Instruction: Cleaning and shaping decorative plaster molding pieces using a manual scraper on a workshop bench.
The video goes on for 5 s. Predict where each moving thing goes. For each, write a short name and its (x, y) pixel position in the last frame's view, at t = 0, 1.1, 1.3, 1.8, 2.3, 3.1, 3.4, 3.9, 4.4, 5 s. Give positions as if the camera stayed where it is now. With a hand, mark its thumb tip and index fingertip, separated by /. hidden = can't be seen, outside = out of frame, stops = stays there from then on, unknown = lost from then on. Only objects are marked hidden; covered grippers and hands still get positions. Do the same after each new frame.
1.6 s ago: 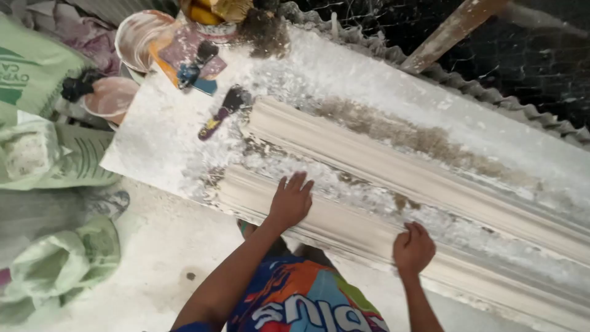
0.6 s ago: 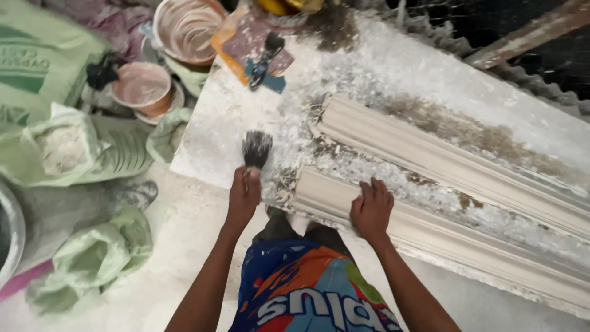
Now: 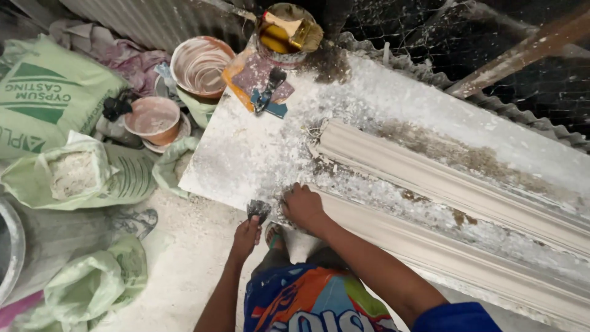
purple-handled metal scraper: (255, 219) (283, 217) (287, 215) (291, 208) (290, 202) (300, 192) (286, 196) (301, 186) (302, 161) (319, 157)
left hand: (254, 216)/(260, 231) (286, 226)/(288, 208) (283, 230)/(285, 212) (294, 215)/(292, 210) (286, 215)/(289, 211) (307, 197)/(303, 196) (292, 198)/(286, 198) (304, 186)/(304, 188) (298, 172)/(300, 161) (313, 166)/(314, 157)
right hand: (284, 206)/(290, 199) (303, 181)/(308, 187) (314, 185)/(319, 180) (315, 187)/(309, 182) (313, 188)/(316, 191) (313, 186)/(322, 189) (313, 188)/(322, 191) (315, 188)/(323, 193) (342, 189)/(339, 183) (325, 138)/(322, 140)

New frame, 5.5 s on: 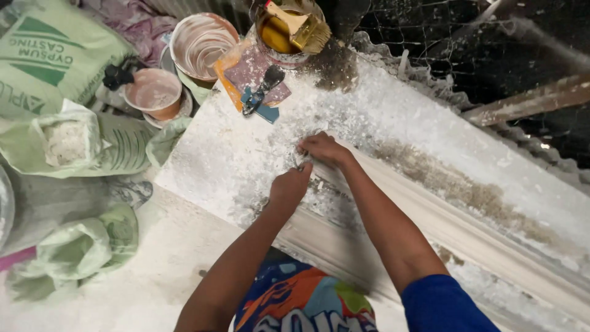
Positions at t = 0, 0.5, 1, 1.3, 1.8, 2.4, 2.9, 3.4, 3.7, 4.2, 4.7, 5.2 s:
purple-handled metal scraper: (301, 168) (301, 170) (304, 165) (297, 168) (302, 168) (300, 166) (298, 168) (304, 155) (304, 156) (311, 153) (311, 153) (304, 146)
left hand: (298, 176)/(301, 168) (300, 177)/(303, 169) (304, 175)/(304, 169) (297, 175)/(298, 168) (297, 178)/(299, 172) (293, 181)/(297, 174) (292, 179)/(295, 171) (306, 157)/(308, 156) (295, 164)/(300, 161) (317, 151)/(312, 154) (310, 154)/(311, 152) (301, 151)/(303, 143)
right hand: (298, 144)/(301, 152) (314, 140)/(306, 148) (320, 130)/(314, 138) (331, 121)/(313, 131) (327, 129)/(301, 137) (322, 142)/(314, 154) (329, 147)/(338, 152) (330, 157)/(331, 153) (326, 156)/(334, 164) stops

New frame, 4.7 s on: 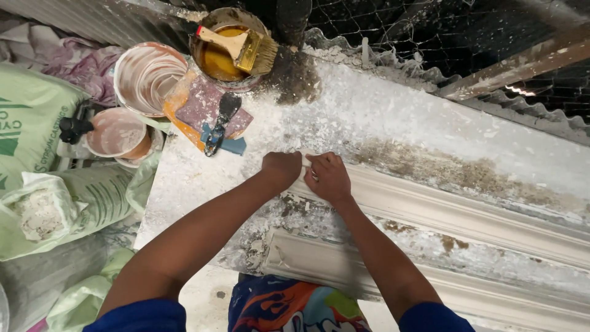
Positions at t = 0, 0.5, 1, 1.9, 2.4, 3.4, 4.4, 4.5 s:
purple-handled metal scraper: (289, 163) (281, 159) (229, 181) (244, 160) (250, 232) (294, 241) (291, 236) (288, 236)
left hand: (289, 165)/(290, 161) (278, 166)/(280, 155) (230, 181)/(233, 163) (246, 156)/(248, 137) (251, 234)/(261, 241) (277, 248)/(271, 232) (273, 237)/(272, 230) (269, 237)/(267, 232)
right hand: (308, 168)/(314, 172) (308, 170)/(313, 174) (306, 170)/(313, 175) (307, 169)/(314, 175) (316, 171)/(313, 167) (308, 255)/(297, 236) (307, 247)/(294, 231) (302, 247)/(290, 231)

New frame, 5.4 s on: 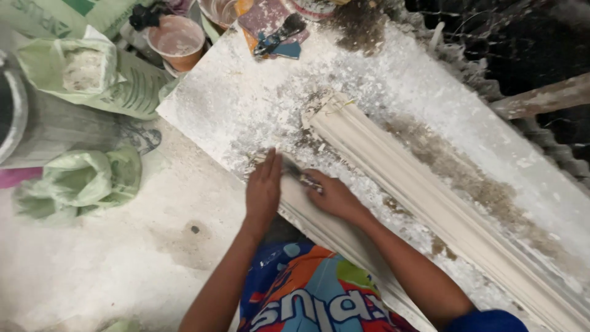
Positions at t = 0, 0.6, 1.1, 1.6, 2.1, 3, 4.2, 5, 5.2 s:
purple-handled metal scraper: (301, 177) (272, 149) (262, 148) (263, 148) (259, 141) (285, 166) (308, 187) (336, 203) (336, 204)
left hand: (280, 171)/(279, 156) (270, 159)/(282, 148) (258, 146)/(275, 154) (260, 155)/(274, 154) (255, 146)/(270, 150) (282, 166)/(293, 172) (307, 188)/(316, 191) (334, 207)/(342, 209) (334, 207)/(341, 210)
right hand: (308, 194)/(301, 173) (320, 230)/(339, 215) (318, 227)/(350, 224) (315, 225)/(346, 221) (315, 222)/(345, 219) (310, 219)/(340, 216) (308, 217)/(338, 213) (336, 242)/(362, 233) (343, 247)/(366, 236)

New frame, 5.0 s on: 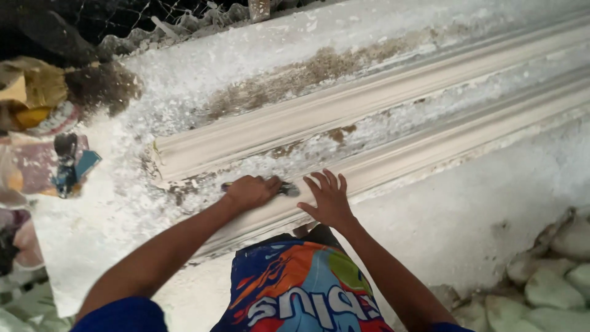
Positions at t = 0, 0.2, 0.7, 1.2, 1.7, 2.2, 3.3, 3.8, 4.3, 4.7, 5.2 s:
purple-handled metal scraper: (266, 188) (267, 188) (290, 183) (286, 182) (288, 181) (299, 178) (311, 174) (308, 176) (309, 175) (319, 172) (319, 173)
left hand: (267, 191)/(276, 184) (267, 192)/(276, 185) (291, 187)/(300, 179) (287, 184)/(295, 179) (289, 185)/(296, 179) (299, 180)/(306, 175) (316, 178)/(323, 169) (318, 181)/(322, 171) (317, 178)/(322, 171) (325, 175)/(329, 170) (326, 175)/(330, 170)
right hand: (299, 206)/(304, 178) (306, 202)/(309, 176) (311, 204)/(315, 176) (312, 201)/(316, 173) (312, 201)/(317, 175) (313, 201)/(321, 172) (335, 193)/(336, 165) (335, 191)/(338, 164) (332, 193)/(336, 165) (335, 193)/(341, 163) (335, 193)/(342, 163)

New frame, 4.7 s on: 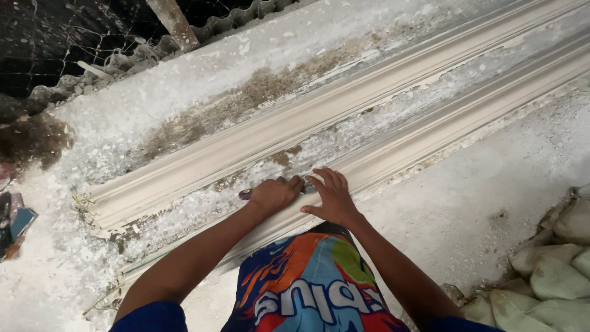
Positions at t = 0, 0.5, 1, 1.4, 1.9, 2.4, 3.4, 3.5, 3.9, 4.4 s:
purple-handled metal scraper: (284, 189) (284, 191) (283, 189) (286, 185) (297, 182) (304, 180) (289, 176) (286, 178) (289, 175) (288, 174)
left hand: (290, 193)/(295, 187) (291, 192)/(296, 185) (291, 191)/(297, 184) (296, 188)/(299, 181) (306, 184)/(308, 178) (311, 182)/(312, 178) (293, 176)/(303, 164) (291, 179)/(299, 168) (295, 174)/(298, 165) (294, 174)/(298, 167)
right hand: (301, 210)/(306, 178) (301, 211)/(307, 177) (326, 196)/(329, 169) (324, 196)/(326, 169) (324, 196)/(327, 169) (323, 197)/(327, 169) (334, 180)/(336, 154) (335, 182)/(338, 154) (324, 183)/(326, 156) (320, 185)/(323, 158)

